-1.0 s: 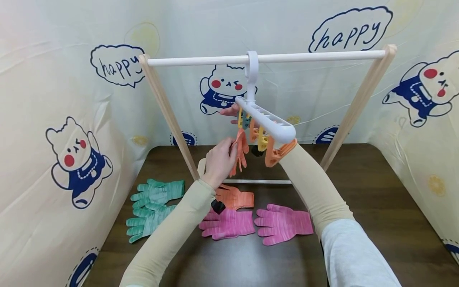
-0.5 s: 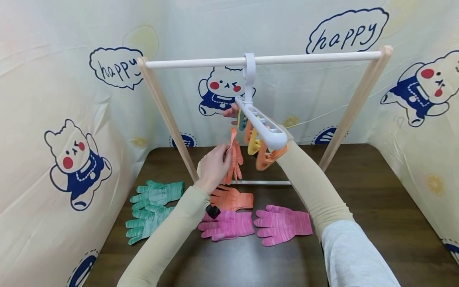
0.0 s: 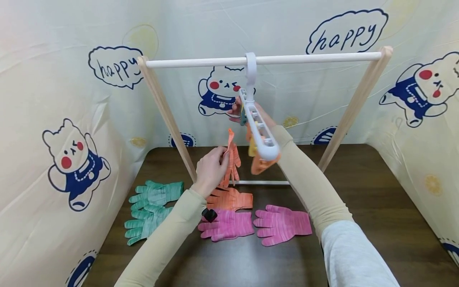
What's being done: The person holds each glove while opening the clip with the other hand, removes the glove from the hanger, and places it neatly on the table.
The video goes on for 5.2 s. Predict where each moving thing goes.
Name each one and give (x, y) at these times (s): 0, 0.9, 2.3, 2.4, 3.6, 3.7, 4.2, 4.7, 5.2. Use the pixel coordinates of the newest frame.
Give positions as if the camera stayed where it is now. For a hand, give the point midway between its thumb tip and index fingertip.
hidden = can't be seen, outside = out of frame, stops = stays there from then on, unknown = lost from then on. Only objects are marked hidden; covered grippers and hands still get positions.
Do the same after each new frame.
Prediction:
orange knit glove: (232, 161) (236, 165) (263, 177) (265, 179) (281, 185) (280, 183) (282, 191) (289, 204) (285, 197)
white hanger with colored clips: (255, 120) (244, 114) stops
left hand: (222, 153) (225, 159) (256, 175) (257, 176) (273, 182) (272, 181) (274, 190) (278, 211) (278, 211)
right hand: (230, 100) (239, 129) (266, 205) (267, 207) (271, 223) (270, 223) (280, 219) (290, 196) (286, 197)

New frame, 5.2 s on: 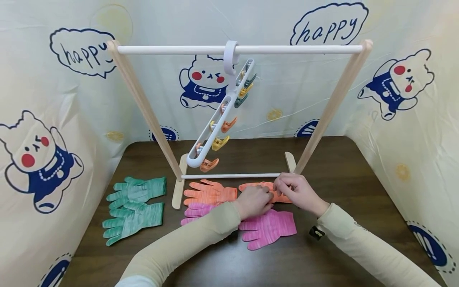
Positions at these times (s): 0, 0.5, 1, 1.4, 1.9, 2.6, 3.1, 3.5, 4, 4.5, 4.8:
orange knit glove: (269, 191) (267, 190) (263, 194) (262, 195) (263, 194) (264, 197) (266, 197) (267, 196) (269, 203) (267, 195) (267, 194)
left hand: (263, 204) (263, 206) (250, 186) (247, 186) (249, 184) (250, 187) (253, 189) (254, 193) (256, 196) (254, 191) (253, 193)
right hand: (271, 190) (268, 187) (262, 191) (264, 196) (266, 198) (266, 195) (273, 191) (279, 187) stops

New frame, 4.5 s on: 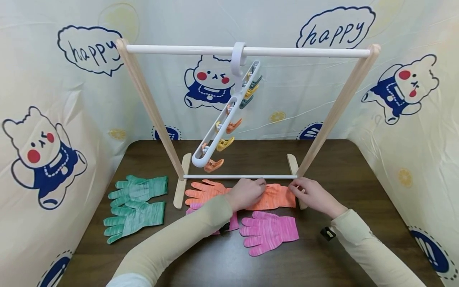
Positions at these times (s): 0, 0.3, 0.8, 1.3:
left hand: (257, 192) (255, 194) (253, 201) (251, 198)

